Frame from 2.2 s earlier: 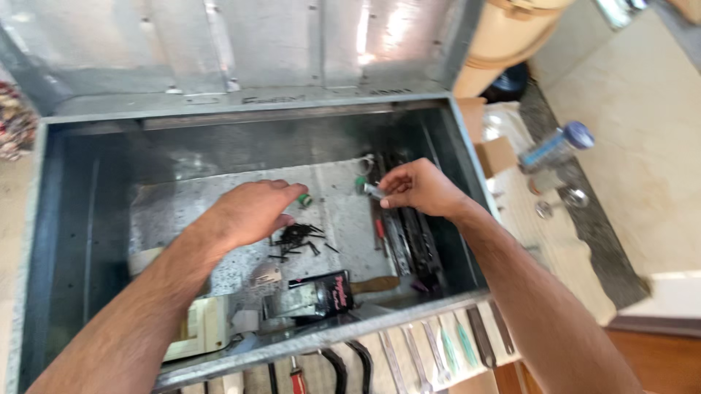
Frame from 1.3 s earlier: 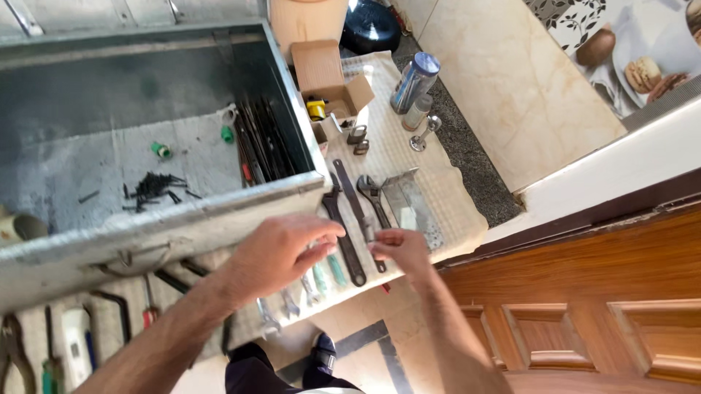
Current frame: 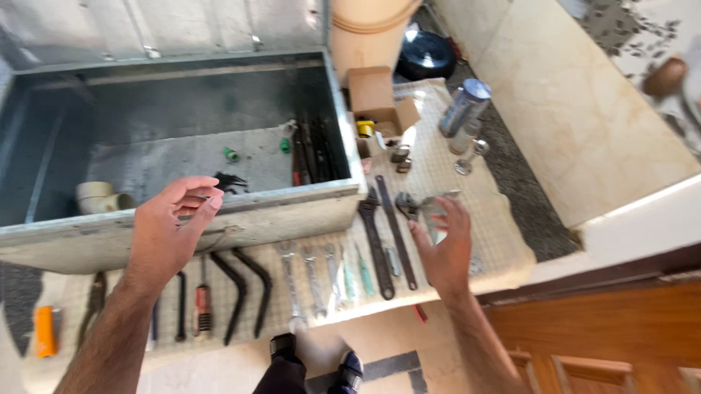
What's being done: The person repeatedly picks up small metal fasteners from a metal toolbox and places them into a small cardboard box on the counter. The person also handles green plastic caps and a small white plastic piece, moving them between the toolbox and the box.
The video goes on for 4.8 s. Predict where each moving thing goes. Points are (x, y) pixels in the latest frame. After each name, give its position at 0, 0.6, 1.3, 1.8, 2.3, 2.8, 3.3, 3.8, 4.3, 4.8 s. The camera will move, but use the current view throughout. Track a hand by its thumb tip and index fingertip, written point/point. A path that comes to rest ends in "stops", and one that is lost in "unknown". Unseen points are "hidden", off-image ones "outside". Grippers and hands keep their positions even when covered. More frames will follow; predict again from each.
green plastic cap with metal end: (230, 154) (230, 154) (230, 154) (244, 150) (253, 84) (430, 134) (405, 180) (400, 186) stops
left hand: (218, 202)/(213, 183) (150, 149)/(151, 135) (187, 154)/(199, 136) (185, 153)/(196, 136) (188, 138)/(199, 122) (349, 133)/(351, 118) (384, 141)/(385, 116) (385, 139)/(387, 118) (379, 139)/(384, 121) (305, 123)/(309, 105)
right hand: (411, 224)/(437, 196) (254, 133)/(252, 115) (249, 172)/(234, 153) (250, 160)/(249, 151) (248, 95)/(248, 76) (429, 142)/(432, 127) (404, 186)/(411, 178) (399, 188)/(404, 188) (412, 192)/(414, 182) (398, 152)/(393, 139)

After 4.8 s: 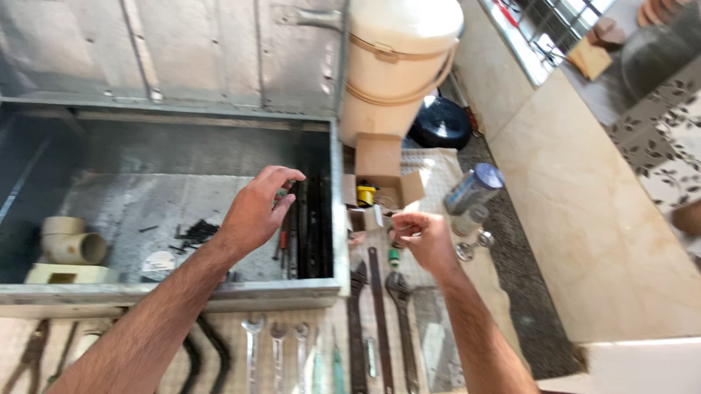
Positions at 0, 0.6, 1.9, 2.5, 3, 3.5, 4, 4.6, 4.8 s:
green plastic cap: (282, 195) (282, 195) (239, 177) (252, 159) (401, 206) (413, 260) (405, 257) stops
left hand: (292, 199)/(300, 180) (208, 172)/(222, 152) (210, 179)/(222, 158) (246, 158)/(251, 149) (361, 203)/(360, 191) (387, 219)/(390, 211) (387, 217)/(387, 214) (385, 217)/(385, 210) (381, 213)/(389, 195)
right hand: (394, 234)/(391, 218) (276, 180)/(278, 170) (244, 190)/(244, 166) (255, 182)/(261, 146) (401, 220)/(404, 196) (414, 272)/(412, 251) (406, 268)/(405, 250) (412, 265)/(412, 248) (415, 262)/(420, 242)

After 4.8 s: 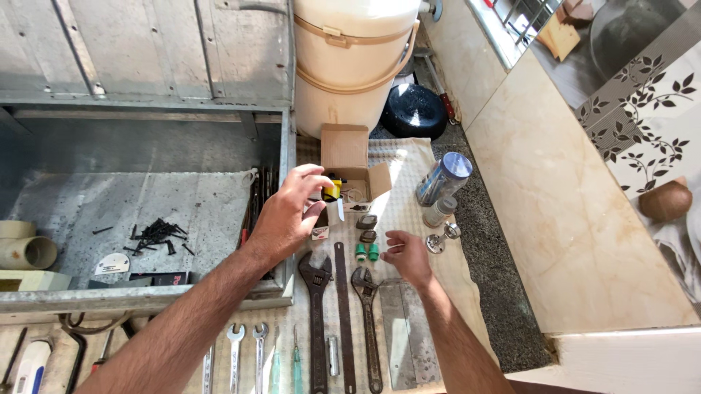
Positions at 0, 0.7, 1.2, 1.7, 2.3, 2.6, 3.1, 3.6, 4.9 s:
white plastic ring clip: (249, 177) (249, 177) (250, 175) (252, 172) (232, 186) (231, 182) (211, 184) (189, 187) (353, 178)
left hand: (322, 206)/(328, 186) (163, 158)/(161, 132) (151, 172)/(159, 157) (150, 171)/(159, 151) (156, 178)/(163, 157) (155, 172)/(165, 153) (116, 167)/(127, 154) (135, 178)/(144, 160) (292, 166)/(290, 157)
right hand: (381, 256)/(387, 235) (304, 179)/(306, 162) (221, 176)/(217, 164) (248, 199)/(247, 192) (229, 180)/(226, 174) (229, 191)/(221, 180) (200, 220)/(186, 210) (183, 183)/(186, 183) (360, 178)/(361, 174)

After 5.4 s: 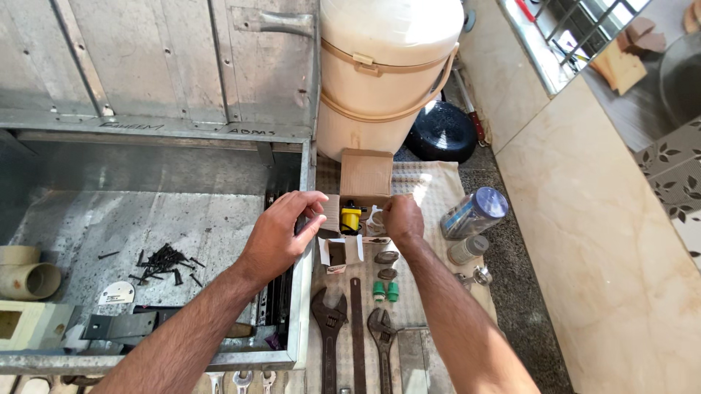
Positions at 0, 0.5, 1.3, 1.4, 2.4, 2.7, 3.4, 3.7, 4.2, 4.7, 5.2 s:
black screw: hidden hidden hidden hidden hidden hidden (220, 231) (224, 232) (168, 192) (193, 178) (367, 225)
pile of black screws: (164, 260) (164, 260) (164, 260) (164, 260) (163, 244) (158, 240) (153, 248) stops
left hand: (321, 221)/(323, 200) (323, 220)/(325, 199) (88, 202)/(84, 172) (76, 202)/(76, 173) (118, 247)/(162, 234) (119, 243)/(151, 239) (117, 238)/(149, 225) (120, 229)/(147, 223) (150, 196)/(159, 192) (177, 180)/(193, 173) (320, 205)/(324, 194)
right hand: (388, 208)/(387, 211) (392, 205)/(392, 198) (175, 199)/(183, 192) (153, 204)/(161, 198) (228, 244)/(204, 229) (226, 235)/(205, 231) (225, 231)/(228, 227) (229, 237)/(232, 239) (171, 200)/(178, 197) (195, 188)/(201, 176) (373, 229)/(373, 223)

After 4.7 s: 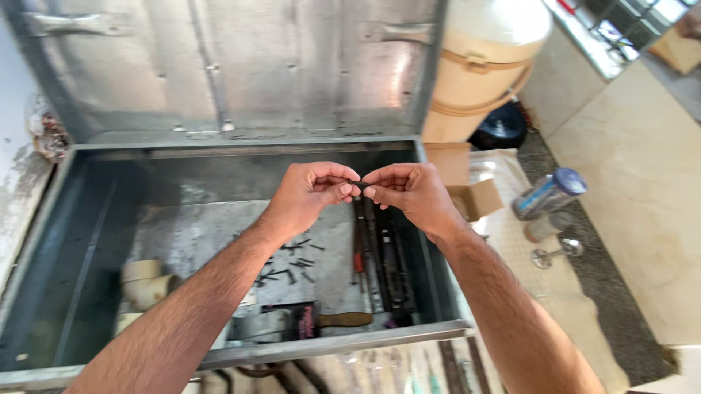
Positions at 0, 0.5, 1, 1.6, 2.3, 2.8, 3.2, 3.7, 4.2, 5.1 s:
black screw: (360, 184) (477, 216) (457, 236) hidden hidden hidden hidden hidden hidden hidden
black screw: hidden hidden hidden hidden hidden hidden (304, 244) (297, 229) (390, 216) (536, 239)
left hand: (349, 187)/(355, 180) (462, 198)/(461, 189) (448, 201)/(448, 189) (407, 195)/(407, 183) (267, 233)/(276, 223) (255, 234)/(275, 223) (250, 233)/(273, 222) (275, 233)/(275, 217) (387, 222)/(391, 217) (535, 252)/(531, 237)
right hand: (367, 192)/(364, 182) (484, 218)/(481, 213) (458, 242)/(457, 233) (463, 209)/(461, 203) (306, 231)/(307, 224) (314, 245)/(312, 235) (305, 249)/(308, 237) (304, 227)/(306, 224) (399, 213)/(399, 208) (478, 246)/(476, 243)

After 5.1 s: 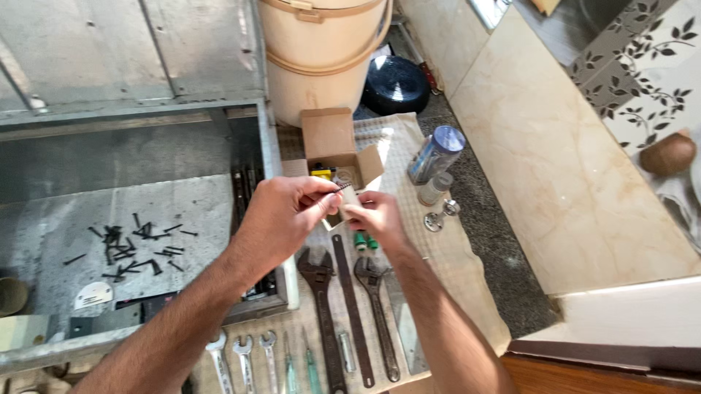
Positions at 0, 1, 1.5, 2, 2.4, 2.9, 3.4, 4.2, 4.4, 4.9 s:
black screw: (341, 189) (397, 222) (394, 204) (395, 203) (400, 201) hidden hidden hidden hidden hidden
small white cardboard box: (345, 206) (409, 227) (403, 231) (400, 225) (403, 223) (406, 221) (403, 230) stops
left hand: (336, 202)/(340, 187) (400, 224)/(398, 223) (396, 211)/(397, 212) (398, 206)/(396, 208) (400, 201)/(396, 199) (403, 219)/(405, 212) (400, 225)/(404, 220) (406, 225)/(407, 217) (394, 218)/(390, 194) (403, 199)/(387, 174)
right hand: (348, 206)/(351, 204) (413, 230)/(420, 214) (418, 223)/(420, 220) (407, 233)/(416, 213) (413, 235)/(415, 227) (416, 236)/(418, 229) (412, 235)/(410, 219) (414, 223)/(416, 221) (419, 223)/(423, 217) (424, 202)/(425, 196)

